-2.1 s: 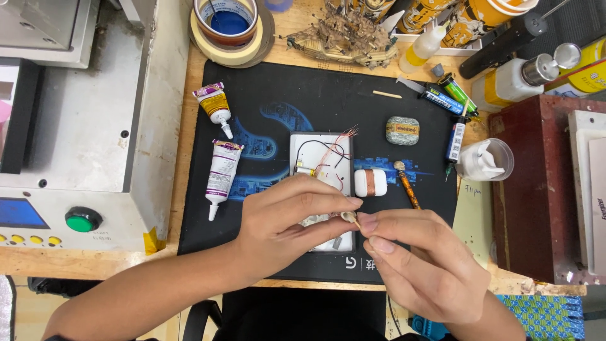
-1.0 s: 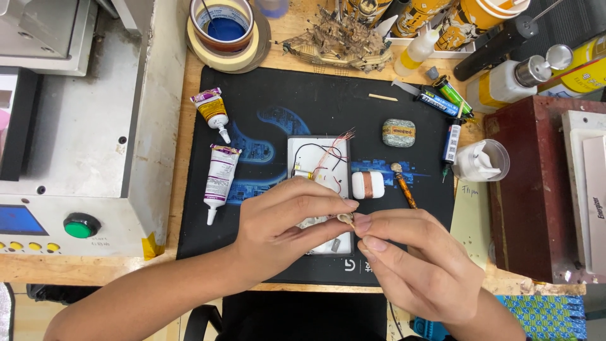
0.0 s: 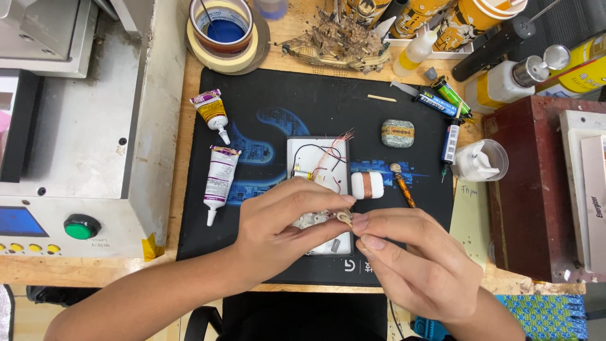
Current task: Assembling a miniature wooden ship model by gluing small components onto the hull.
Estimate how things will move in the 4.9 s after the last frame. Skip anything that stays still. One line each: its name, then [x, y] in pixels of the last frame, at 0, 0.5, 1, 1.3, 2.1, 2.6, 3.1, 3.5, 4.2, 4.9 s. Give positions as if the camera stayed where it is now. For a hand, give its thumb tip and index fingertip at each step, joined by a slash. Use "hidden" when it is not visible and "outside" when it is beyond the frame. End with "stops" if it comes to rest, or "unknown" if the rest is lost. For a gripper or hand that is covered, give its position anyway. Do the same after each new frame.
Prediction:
small round wooden ship part: [344, 217] [312, 157] [277, 116] [268, 108] [258, 109] [260, 109] [291, 131] [286, 124] stops
thin wooden toothpick: [349, 224] [451, 136] hidden hidden hidden hidden hidden hidden hidden hidden
left hand: [351, 223]/[349, 203] [323, 171]/[308, 151] [278, 122]/[278, 101] [271, 117]/[267, 92] [273, 121]/[261, 90] [270, 122]/[261, 91] [297, 141]/[298, 112] [291, 135]/[290, 105] stops
right hand: [363, 247]/[368, 237] [489, 133]/[492, 127] [431, 131]/[433, 114] [437, 137]/[430, 118] [396, 90]/[409, 64] [364, 82]/[391, 38] [354, 91]/[356, 77] [372, 89]/[413, 54] [353, 77]/[391, 45] [344, 82]/[378, 48]

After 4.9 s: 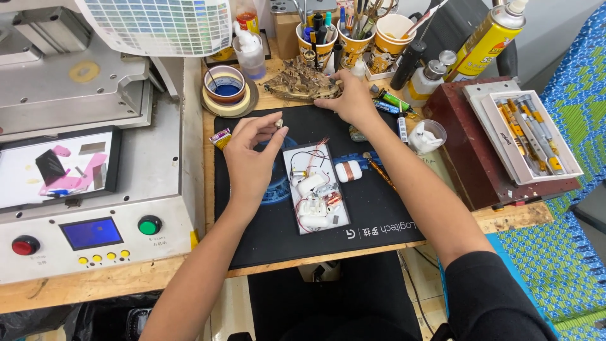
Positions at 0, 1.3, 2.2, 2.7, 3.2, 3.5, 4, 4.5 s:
miniature wooden ship model: [303, 83] [346, 182] [345, 182] [345, 185] [345, 183] stops
small round wooden ship part: [279, 123] [295, 151] [303, 158] [298, 153] [300, 156] [295, 152] [301, 152] [304, 154]
left hand: [286, 129]/[280, 112] [295, 157]/[294, 145] [307, 170]/[303, 157] [300, 163]/[293, 148] [306, 170]/[298, 145] [296, 162]/[290, 147] [303, 163]/[297, 146] [305, 167]/[301, 147]
right hand: [315, 101]/[333, 77] [374, 186]/[357, 152] [377, 191]/[358, 154] [376, 192]/[357, 155] [377, 191]/[359, 155] stops

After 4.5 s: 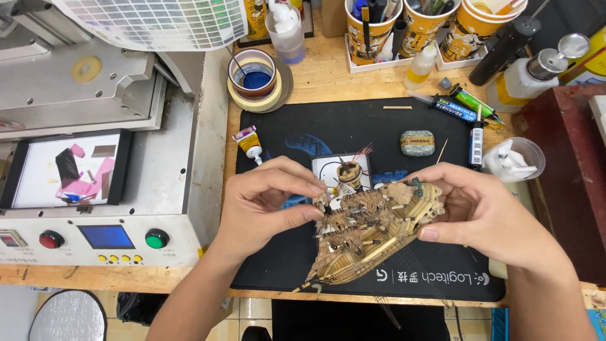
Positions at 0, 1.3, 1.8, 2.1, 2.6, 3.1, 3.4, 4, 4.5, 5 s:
miniature wooden ship model: [373, 229] [373, 222] [374, 222] [374, 221] [375, 219] [385, 194] [385, 196] [384, 199] [378, 204] [375, 211]
small round wooden ship part: [321, 201] [325, 203] [325, 205] [326, 201] [328, 197] [324, 175] [322, 179] [325, 182] [326, 184] [340, 177]
left hand: [321, 216]/[316, 193] [326, 218]/[323, 197] [328, 220]/[324, 200] [319, 214]/[321, 195] [317, 205]/[321, 188] [311, 179]/[322, 164] [315, 181]/[321, 169] [319, 184]/[324, 176] [321, 190]/[326, 173] [306, 189]/[316, 179]
right hand: [420, 236]/[408, 188] [417, 234]/[407, 183] [417, 234]/[409, 182] [418, 234]/[409, 181] [417, 233]/[409, 182] [414, 225]/[426, 171] [411, 227]/[423, 172] [410, 228]/[418, 174] [414, 225]/[418, 174] [425, 210]/[416, 170]

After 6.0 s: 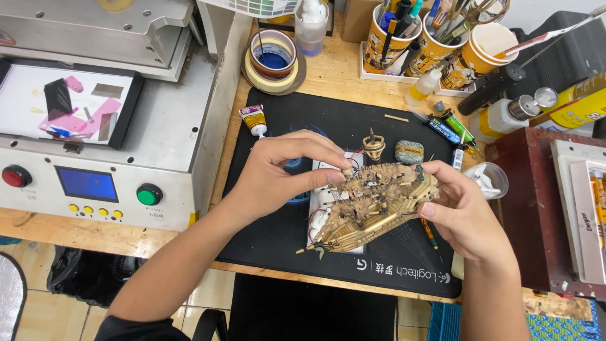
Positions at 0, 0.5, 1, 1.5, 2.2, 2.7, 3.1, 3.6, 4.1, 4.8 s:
miniature wooden ship model: [372, 205] [373, 205] [388, 181] [405, 183] [406, 182] [449, 143] [418, 138] [380, 173] [371, 184] [373, 187]
small round wooden ship part: [347, 173] [347, 174] [341, 154] [346, 149] [351, 151] [418, 94] [402, 92] [364, 130] [350, 148] [352, 151]
left hand: [342, 179]/[345, 168] [341, 181]/[344, 169] [316, 131]/[328, 119] [339, 147]/[348, 138] [339, 147]/[349, 143] [303, 112]/[307, 89] [304, 110]/[308, 92] [318, 132]/[338, 119] [320, 144]/[347, 133] [323, 159]/[351, 147]
right hand: [420, 208]/[415, 172] [420, 208]/[417, 171] [410, 209]/[439, 163] [407, 216]/[443, 169] [410, 216]/[446, 168] [443, 172]/[500, 148] [457, 163]/[474, 135] [430, 175]/[414, 145] [416, 185]/[403, 155] [418, 188]/[403, 157]

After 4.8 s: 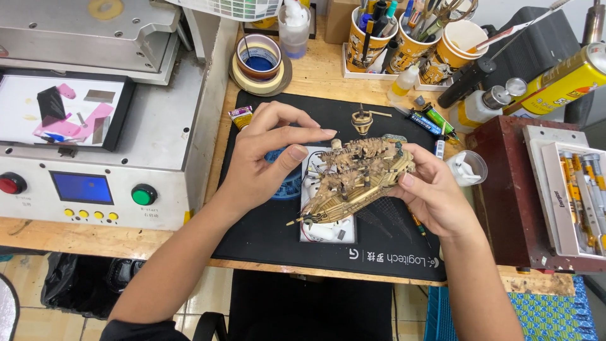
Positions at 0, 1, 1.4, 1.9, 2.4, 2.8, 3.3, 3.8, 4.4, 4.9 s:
miniature wooden ship model: [358, 178] [357, 184] [357, 187] [356, 189] [357, 189] [357, 189] [360, 182] [364, 165] [380, 128] [356, 163]
small round wooden ship part: [336, 145] [333, 152] [332, 157] [330, 161] [331, 162] [331, 162] [337, 150] [346, 126] [375, 85] [329, 131]
left hand: [304, 147]/[331, 136] [307, 147]/[331, 136] [319, 150]/[332, 145] [323, 163]/[330, 152] [323, 167]/[330, 154] [325, 166]/[331, 153] [310, 147]/[331, 142] [301, 125]/[314, 100] [262, 93]/[274, 88] [311, 149]/[332, 114]
right hand: [399, 175]/[385, 148] [399, 180]/[384, 151] [398, 182]/[384, 153] [398, 183]/[385, 153] [397, 183]/[385, 152] [397, 183]/[383, 152] [402, 179]/[386, 150] [405, 166]/[393, 142] [421, 144]/[420, 122] [393, 168]/[389, 138]

